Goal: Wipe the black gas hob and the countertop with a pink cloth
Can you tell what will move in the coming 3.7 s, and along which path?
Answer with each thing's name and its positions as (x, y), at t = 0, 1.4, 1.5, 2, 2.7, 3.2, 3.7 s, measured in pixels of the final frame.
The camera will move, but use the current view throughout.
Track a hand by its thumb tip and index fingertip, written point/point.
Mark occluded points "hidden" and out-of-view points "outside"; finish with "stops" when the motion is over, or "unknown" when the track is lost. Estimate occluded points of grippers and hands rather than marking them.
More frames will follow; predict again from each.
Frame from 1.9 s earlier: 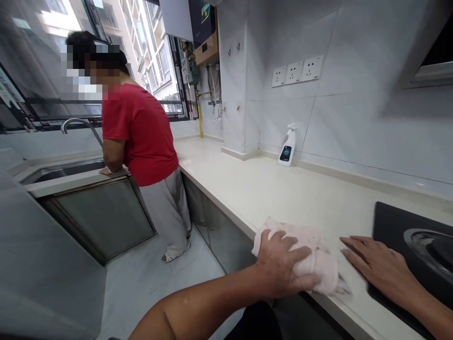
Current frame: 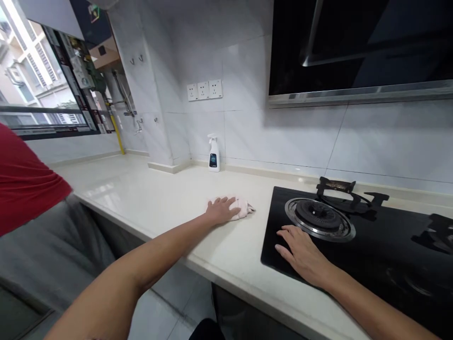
pink cloth: (237, 208) (260, 250) (256, 264) (228, 206) (234, 245) (178, 238) (363, 336)
left hand: (240, 209)/(235, 199) (262, 264)/(263, 240) (254, 281)/(258, 251) (230, 207)/(227, 200) (231, 255)/(235, 240) (184, 241)/(185, 229) outside
right hand: (278, 245)/(276, 236) (291, 226)/(289, 234) (292, 228)/(291, 238) (292, 225)/(290, 233) (300, 229)/(301, 235) (394, 314)/(378, 305) outside

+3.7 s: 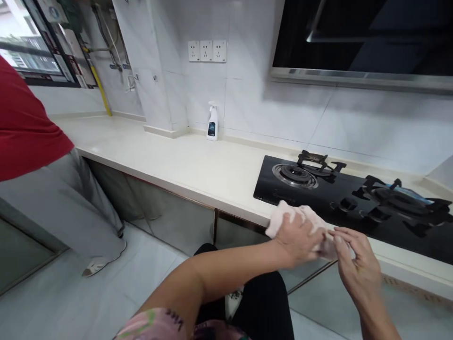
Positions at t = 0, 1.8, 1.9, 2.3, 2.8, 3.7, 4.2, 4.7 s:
pink cloth: (306, 229) (419, 260) (436, 256) (422, 227) (391, 234) (294, 182) (334, 175) (342, 180)
right hand: (336, 238)/(329, 233) (430, 250)/(430, 253) (439, 242)/(446, 246) (428, 210)/(438, 212) (374, 228)/(395, 224) (291, 184)/(293, 177) (337, 174)/(339, 167) (334, 185)/(341, 179)

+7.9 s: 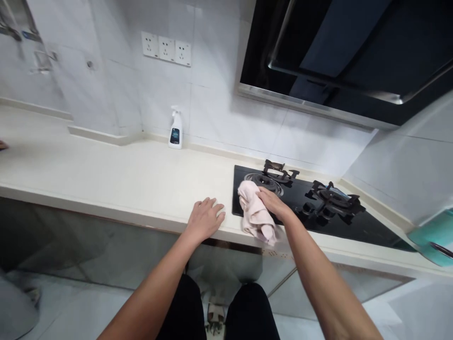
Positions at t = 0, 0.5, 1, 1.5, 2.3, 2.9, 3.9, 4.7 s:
pink cloth: (256, 212) (251, 213) (240, 197) (242, 175) (240, 184) (239, 196) (241, 180) (280, 186)
left hand: (221, 213)/(222, 208) (223, 216)/(222, 209) (229, 202)/(226, 198) (230, 201)/(227, 195) (223, 193)/(226, 191) (220, 190)/(221, 188) stops
right hand: (258, 193)/(251, 189) (244, 216)/(244, 204) (234, 192)/(234, 185) (240, 165)/(238, 162) unknown

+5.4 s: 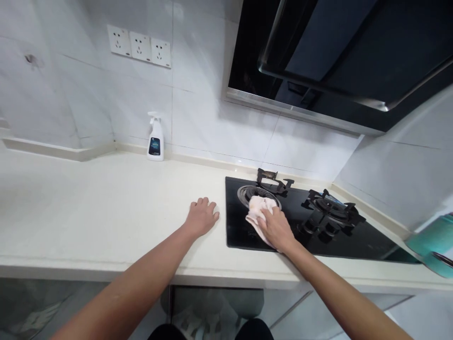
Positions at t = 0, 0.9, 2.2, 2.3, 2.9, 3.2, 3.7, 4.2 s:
pink cloth: (262, 215) (282, 213) (378, 258) (360, 258) (233, 256) (269, 261) (361, 261) (258, 253)
left hand: (216, 212)/(214, 207) (209, 209)/(211, 207) (188, 262)/(197, 237) (188, 262)/(197, 237) (191, 263)/(193, 239) stops
right hand: (259, 217)/(261, 210) (280, 213)/(281, 206) (380, 267)/(380, 262) (361, 267)/(360, 261) (227, 285)/(232, 265) (272, 288)/(275, 266) (364, 266)/(362, 260) (252, 271)/(258, 253)

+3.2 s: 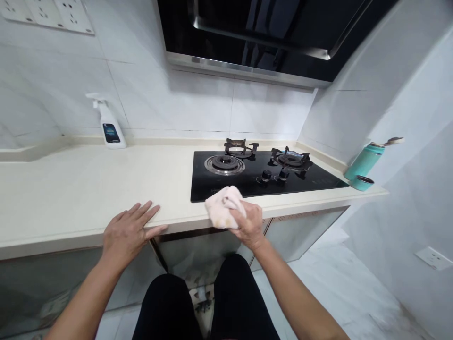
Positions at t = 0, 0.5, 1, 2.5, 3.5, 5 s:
pink cloth: (225, 208) (301, 195) (215, 204) (103, 233) (202, 220) (140, 197)
left hand: (161, 223)/(159, 206) (162, 222)/(160, 208) (162, 222)/(159, 208) (122, 242)/(115, 213) (219, 237)/(215, 210) (166, 183)/(158, 176)
right hand: (228, 225)/(230, 210) (302, 197)/(303, 194) (211, 217)/(216, 204) (235, 201)/(231, 194) (233, 203)/(233, 196) (241, 213)/(232, 207)

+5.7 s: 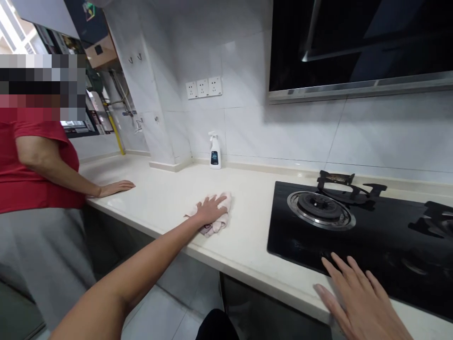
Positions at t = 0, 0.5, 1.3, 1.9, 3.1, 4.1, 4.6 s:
pink cloth: (213, 214) (257, 191) (247, 250) (278, 211) (287, 260) (273, 267) outside
left hand: (226, 210)/(225, 198) (274, 186)/(268, 180) (259, 246)/(264, 231) (298, 229)/(300, 212) (231, 232)/(231, 224) stops
right hand: (332, 301)/(320, 274) (315, 291)/(318, 261) (319, 281)/(322, 258) (326, 274)/(327, 252) (272, 262)/(270, 247) (256, 295)/(253, 261) outside/(431, 317)

